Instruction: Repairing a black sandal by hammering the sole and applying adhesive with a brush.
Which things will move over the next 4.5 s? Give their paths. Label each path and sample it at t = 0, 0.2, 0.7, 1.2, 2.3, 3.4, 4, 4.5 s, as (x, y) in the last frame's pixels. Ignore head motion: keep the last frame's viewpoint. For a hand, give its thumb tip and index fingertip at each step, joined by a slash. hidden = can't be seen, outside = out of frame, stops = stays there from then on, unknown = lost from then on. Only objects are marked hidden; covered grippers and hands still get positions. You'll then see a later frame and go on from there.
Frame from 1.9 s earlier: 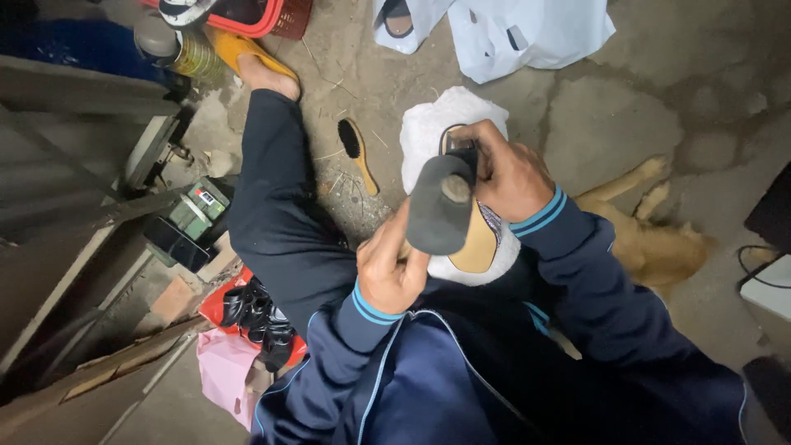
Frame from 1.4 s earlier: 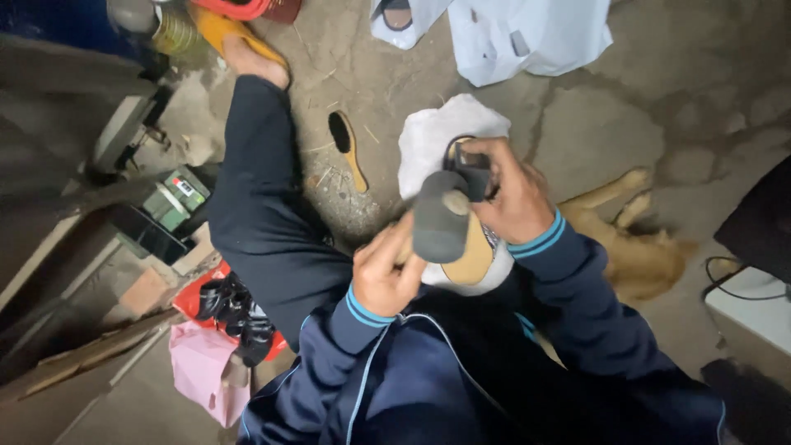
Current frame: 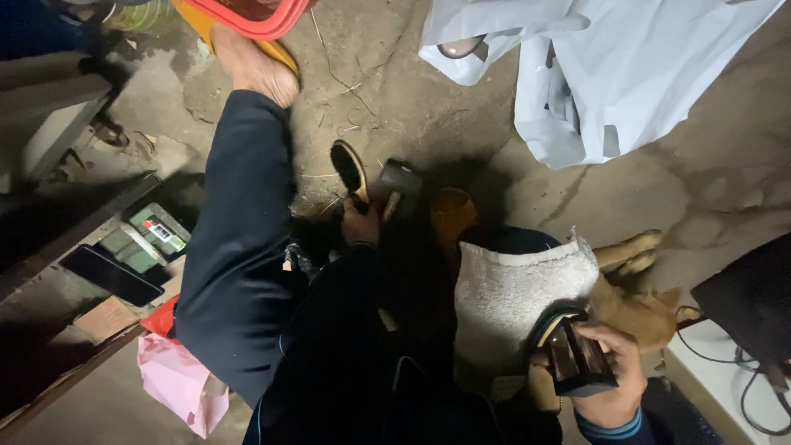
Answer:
wooden shoe brush: (350, 173) (357, 166) (339, 161) (409, 320) (505, 357) (524, 376) (458, 309) (471, 350)
black heeled sandal with silver strap: (559, 361) (561, 357) (539, 387) (537, 428) (564, 369) (612, 352) (596, 366) (549, 356)
left hand: (229, 14)/(245, 7) (230, 10)/(245, 10) (279, 95)/(280, 86) (403, 372)/(393, 351) (481, 416)/(458, 354) (494, 404)/(506, 391) (444, 355)/(442, 330) (449, 405)/(456, 379)
right hand: (553, 360)/(587, 330) (600, 353)/(586, 329) (533, 355)/(571, 326) (552, 424)/(585, 367) (629, 371)/(675, 351) (699, 384)/(780, 363) (686, 410)/(711, 368) (594, 392)/(637, 360)

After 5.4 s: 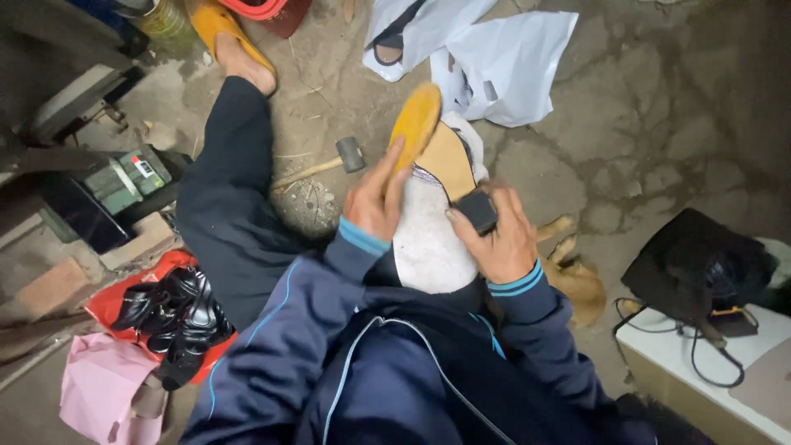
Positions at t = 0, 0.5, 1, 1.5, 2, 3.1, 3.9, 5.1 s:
wooden shoe brush: (414, 127) (434, 153) (445, 177) (439, 197) (442, 166) (413, 129) (398, 124) (448, 162)
black heeled sandal with silver strap: (452, 173) (459, 172) (465, 132) (479, 132) (480, 161) (463, 178) (451, 186) (466, 193)
left hand: (405, 172)/(402, 137) (423, 194)/(424, 168) (433, 218)/(430, 186) (428, 234)/(429, 197) (426, 207)/(428, 175) (400, 173)/(403, 139) (381, 168)/(384, 138) (428, 192)/(435, 179)
right hand: (449, 215)/(479, 192) (447, 206)/(480, 193) (489, 145)/(485, 143) (488, 156)/(485, 157) (469, 201)/(484, 201) (454, 225)/(476, 214) (456, 234)/(471, 220) (469, 232)/(492, 193)

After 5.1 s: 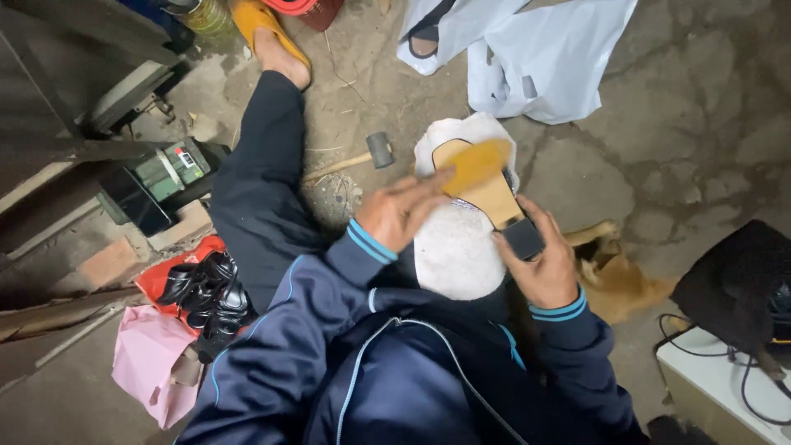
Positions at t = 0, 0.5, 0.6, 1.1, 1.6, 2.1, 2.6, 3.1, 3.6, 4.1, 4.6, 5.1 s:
wooden shoe brush: (472, 167) (461, 164) (451, 157) (479, 174) (500, 166) (452, 150) (433, 130) (434, 111) (486, 187) (465, 184) (459, 194) (493, 212)
black heeled sandal with silver strap: (492, 198) (488, 198) (488, 196) (498, 197) (504, 199) (505, 191) (503, 183) (501, 181) (495, 173) (474, 167) (469, 163) (467, 159)
left hand: (450, 197)/(457, 183) (438, 202)/(445, 174) (427, 195)/(423, 171) (454, 214)/(454, 178) (465, 208)/(469, 177) (438, 183)/(433, 146) (417, 171)/(416, 135) (420, 149)/(419, 113) (463, 217)/(466, 190) (444, 222)/(445, 202) (438, 227)/(439, 210) (453, 246)/(459, 230)
right hand: (493, 239)/(519, 199) (488, 238)/(517, 197) (486, 238)/(521, 189) (496, 218)/(509, 183) (531, 216)/(499, 221) (586, 220)/(554, 197) (513, 218)/(538, 185) (510, 219)/(537, 188) (488, 238)/(541, 175) (473, 216)/(499, 189) (473, 213)/(496, 187) (476, 216)/(501, 198)

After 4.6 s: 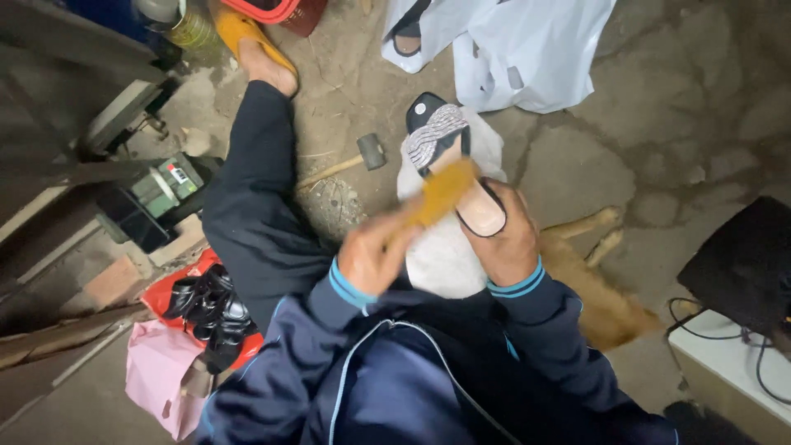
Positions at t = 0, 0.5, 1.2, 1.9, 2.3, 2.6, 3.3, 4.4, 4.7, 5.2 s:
wooden shoe brush: (442, 194) (478, 210) (445, 198) (448, 185) (416, 133) (433, 143) (407, 143) (268, 209) (221, 239) (127, 368)
black heeled sandal with silver strap: (454, 161) (451, 157) (456, 162) (468, 166) (494, 171) (492, 172) (473, 171) (292, 182) (258, 218) (145, 342)
left hand: (423, 229)/(424, 211) (440, 246)/(445, 230) (427, 231)/(431, 211) (427, 222)/(430, 189) (401, 179)/(395, 146) (421, 187)/(414, 147) (398, 185)/(390, 149) (320, 245)/(309, 235) (269, 271)/(267, 265) (191, 355)/(193, 355)
right hand: (461, 211)/(482, 183) (464, 214)/(488, 194) (465, 214)/(488, 189) (466, 217)/(496, 186) (491, 195)/(499, 189) (488, 194)/(502, 191) (468, 208)/(499, 198) (313, 275)/(314, 226) (318, 299)/(298, 261) (391, 220)/(384, 184)

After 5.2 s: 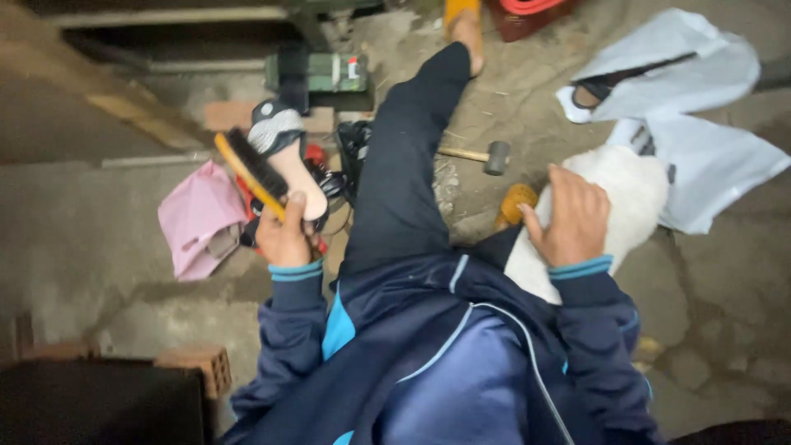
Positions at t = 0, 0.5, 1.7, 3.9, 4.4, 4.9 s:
wooden shoe brush: (251, 171) (198, 169) (343, 155) hidden hidden hidden
black heeled sandal with silver strap: (288, 158) (245, 152) (364, 169) (355, 139) stops
black sandal with chunky sole: (599, 88) (599, 88) (599, 88) (599, 88) (618, 86) (640, 85)
white plastic bag: (667, 68) (667, 68) (667, 68) (641, 105) (610, 129) (663, 75)
left hand: (299, 196)/(294, 200) (258, 191)/(255, 197) (356, 180)/(352, 185) unknown
right hand: (524, 204)/(552, 168) (533, 208)/(553, 186) (580, 188)/(594, 167) (590, 123)/(594, 112) (567, 118)/(572, 115) (640, 102)/(646, 91)

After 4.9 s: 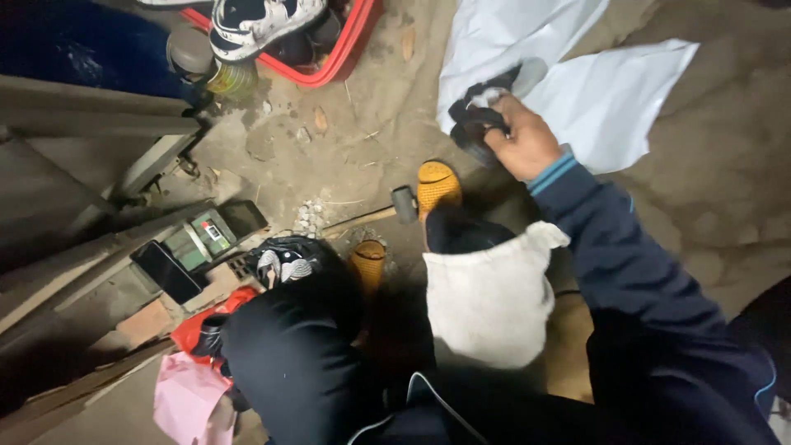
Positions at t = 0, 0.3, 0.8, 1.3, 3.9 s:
wooden shoe brush: hidden (247, 329) (244, 346) (129, 429) (225, 380)
black sandal with chunky sole: (484, 114) (512, 195) (552, 358) (535, 201) hidden
white and black sport sandal: (266, 25) (266, 25) (266, 25) (266, 25) (252, 38)
white plastic bag: (513, 49) (519, 17) stops
right hand: (495, 131)/(495, 117) (576, 180)/(550, 149) (620, 345)/(564, 296) (604, 170)/(560, 158) (269, 37)/(280, 33)

